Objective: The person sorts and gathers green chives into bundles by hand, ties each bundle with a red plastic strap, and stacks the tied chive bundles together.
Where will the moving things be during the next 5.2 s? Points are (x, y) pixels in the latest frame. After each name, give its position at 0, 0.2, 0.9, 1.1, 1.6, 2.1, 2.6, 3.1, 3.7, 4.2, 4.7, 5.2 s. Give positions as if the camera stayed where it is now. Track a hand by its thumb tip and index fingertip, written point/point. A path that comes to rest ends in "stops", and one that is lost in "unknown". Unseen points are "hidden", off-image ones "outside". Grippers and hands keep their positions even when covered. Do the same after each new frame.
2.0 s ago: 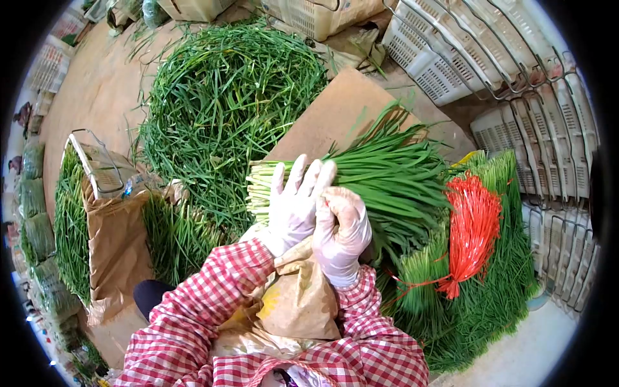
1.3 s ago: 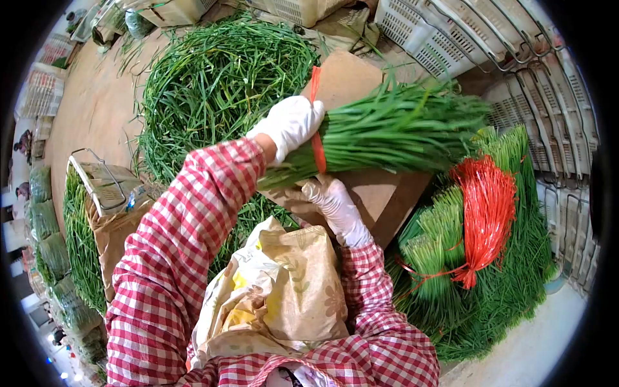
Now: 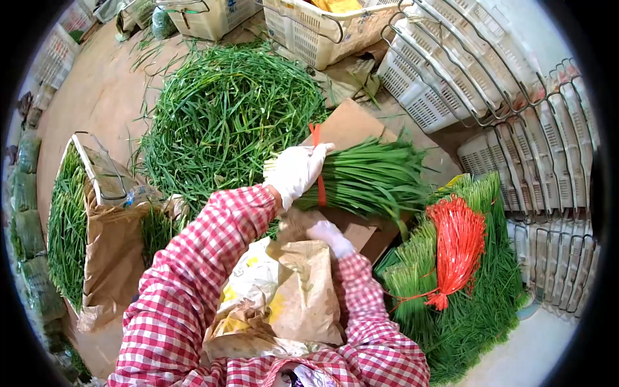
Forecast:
large bundle of green chives: (353, 176) (375, 175) (369, 186) (370, 186) (374, 197) (365, 197) (366, 197) (407, 240) (247, 348) (136, 333) (137, 359) (126, 334)
red plastic strap: (320, 174) (321, 183) (323, 171) (325, 178) (327, 207) (314, 223) (329, 214) (396, 249) (252, 361) (156, 348) (157, 373) (158, 357)
left hand: (325, 155)/(328, 150) (319, 140)/(333, 132) (312, 195)/(313, 170) (314, 209)/(309, 164) (312, 221)/(320, 158) (291, 229)/(296, 168) (297, 224)/(285, 190) (341, 320)/(342, 267) (194, 350)/(214, 314) (111, 339)/(118, 314) (119, 356)/(127, 332) (128, 342)/(126, 329)
right hand: (288, 220)/(292, 218) (344, 173)/(342, 165) (324, 177)/(318, 186) (329, 187)/(320, 195) (320, 235)/(323, 237) (304, 255)/(301, 255) (373, 271)/(375, 260) (385, 256)/(370, 243) (412, 340)/(405, 321) outside/(229, 385) (182, 384)/(188, 374) outside/(212, 351)

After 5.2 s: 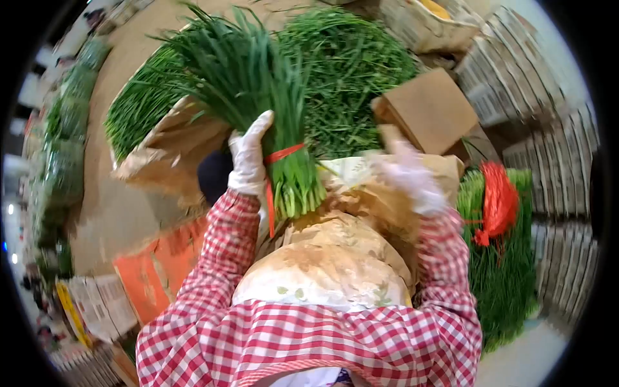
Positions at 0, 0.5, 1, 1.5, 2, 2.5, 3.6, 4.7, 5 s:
large bundle of green chives: (266, 111) (255, 120) (253, 118) (455, 111) (471, 296) (431, 231) (442, 238) (448, 241) (428, 148)
red plastic strap: (280, 154) (246, 161) (235, 149) (392, 141) (478, 275) (435, 215) (439, 216) (465, 219) (376, 119)
left hand: (266, 117)/(265, 110) (239, 124)/(251, 123) (238, 111)/(241, 111) (425, 74)/(422, 71) (381, 94)/(380, 95) (349, 82)/(348, 87) (418, 226)/(420, 212) (340, 72)/(348, 76) (318, 60)/(327, 82)
right hand: (366, 157)/(371, 138) (238, 200)/(248, 168) (219, 187)/(245, 164) (418, 175)/(421, 111) (474, 285)/(472, 275) (435, 212)/(418, 205) (417, 243)/(442, 224) (422, 248)/(466, 238) (400, 156)/(404, 125)

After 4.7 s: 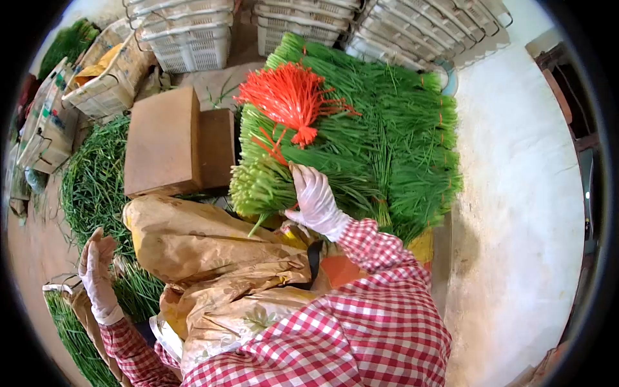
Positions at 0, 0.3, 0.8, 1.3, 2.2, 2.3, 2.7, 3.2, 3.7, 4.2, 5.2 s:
large bundle of green chives: (290, 184) (140, 233) (97, 317) (168, 357) (162, 356) (161, 352) (168, 335) (174, 333) stops
red plastic strap: (277, 155) (114, 266) outside outside outside outside (228, 386) (227, 383) (226, 384) (229, 386) hidden
yellowish chive leaf: hidden hidden hidden (135, 360) (140, 350) (141, 347) (167, 381) (81, 214) hidden hidden hidden
left hand: (90, 245)/(98, 232) (75, 269)/(96, 259) (102, 336)/(109, 333) (176, 380)/(173, 364) (171, 375)/(173, 364) (174, 373)/(175, 364) (182, 365)/(183, 353) (183, 362)/(185, 349) (179, 362)/(183, 349) (182, 364)/(179, 349) (211, 349)/(163, 346)
right hand: (287, 213)/(295, 164) (148, 255)/(116, 252) (161, 370)/outside (105, 286)/(96, 281) (181, 366)/(178, 347) (179, 364)/(178, 346) outside (107, 236)/(106, 227) (137, 321)/(121, 310) (158, 365)/(180, 366) (88, 242)/(82, 232)

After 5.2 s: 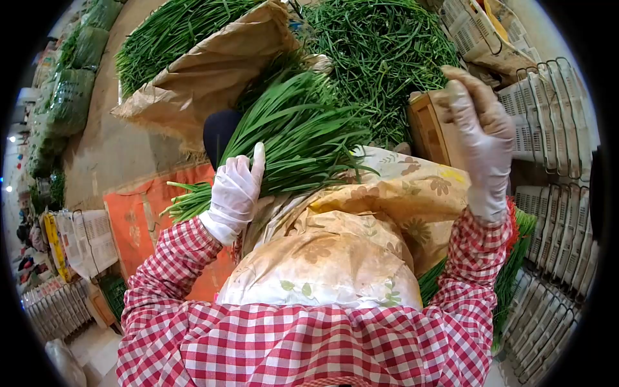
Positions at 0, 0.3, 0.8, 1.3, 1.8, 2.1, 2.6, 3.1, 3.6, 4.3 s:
large bundle of green chives: (276, 155) (271, 155) (264, 170) (286, 152) (295, 147) (300, 136) (514, 190) (438, 321) (432, 270) (441, 272)
red plastic strap: hidden hidden (230, 197) (231, 208) (262, 213) (315, 221) hidden (436, 292) (441, 269) (445, 245)
left hand: (262, 198)/(259, 144) (247, 221)/(226, 154) (229, 241)/(189, 174) (241, 243)/(205, 187) (288, 181)/(285, 133) (318, 169)/(333, 101) unknown
right hand: (451, 91)/(449, 73) (329, 177)/(334, 151) (306, 178)/(314, 186) (273, 215)/(224, 171) (269, 196)/(238, 159) (281, 162)/(296, 119) (541, 256)/(548, 255) (424, 337)/(446, 337) (410, 283)/(431, 279) (433, 288)/(438, 286)

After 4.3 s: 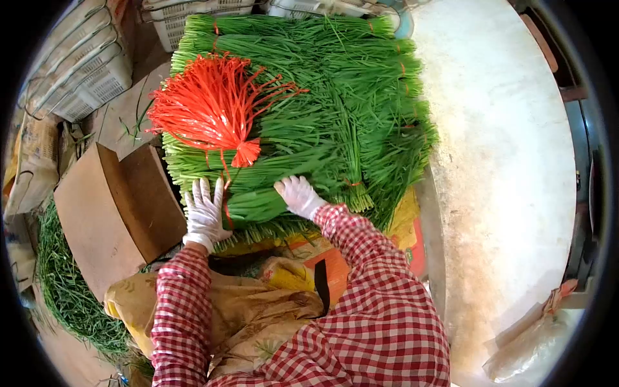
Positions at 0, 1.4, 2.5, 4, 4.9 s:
large bundle of green chives: (261, 198) (243, 216) (243, 216) hidden hidden
red plastic strap: (226, 201) (221, 227) (221, 227) hidden hidden
bunch of red plastic straps: (208, 104) (196, 103) (179, 124) (194, 101) (194, 101)
red plastic strap: (225, 166) (218, 187) (169, 171) (69, 184) (95, 217)
left hand: (230, 233)/(217, 177) (196, 221)/(202, 221) (160, 192)/(169, 185) (71, 254)/(75, 255) (216, 335)/(215, 325)
right hand: (286, 195)/(283, 188) (200, 148)/(203, 150) (194, 192)/(188, 187) (73, 203)/(80, 211) (157, 367)/(151, 356)

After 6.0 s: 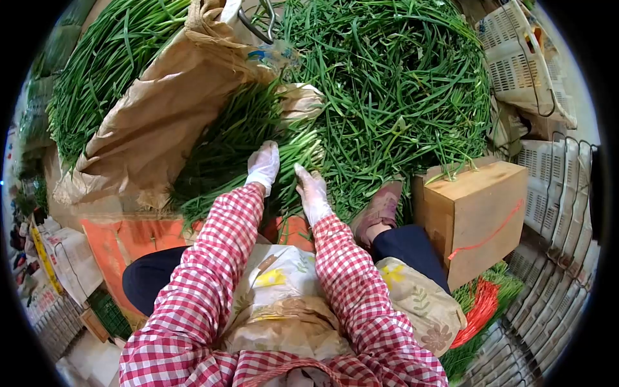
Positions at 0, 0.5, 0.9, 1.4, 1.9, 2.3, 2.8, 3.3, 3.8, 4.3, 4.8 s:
handful of green chives: (285, 174) (291, 200) (287, 218) (295, 227) (301, 224) (302, 226) (296, 226) outside (266, 290) (318, 361) (363, 250)
left hand: (276, 144)/(272, 147) (289, 181)/(287, 169) (308, 207)/(310, 199) (287, 166)/(279, 155) (290, 177)/(286, 168) (305, 197)/(303, 189) (289, 193)/(296, 196) outside/(310, 367) (186, 252)/(236, 244) (207, 384)/(348, 343) (288, 245)/(347, 244)
right hand: (296, 166)/(301, 166) (309, 192)/(313, 188) (310, 209)/(314, 203) (320, 212)/(323, 204) (327, 212)/(324, 205) (324, 213)/(323, 203) (314, 201)/(319, 190) unknown

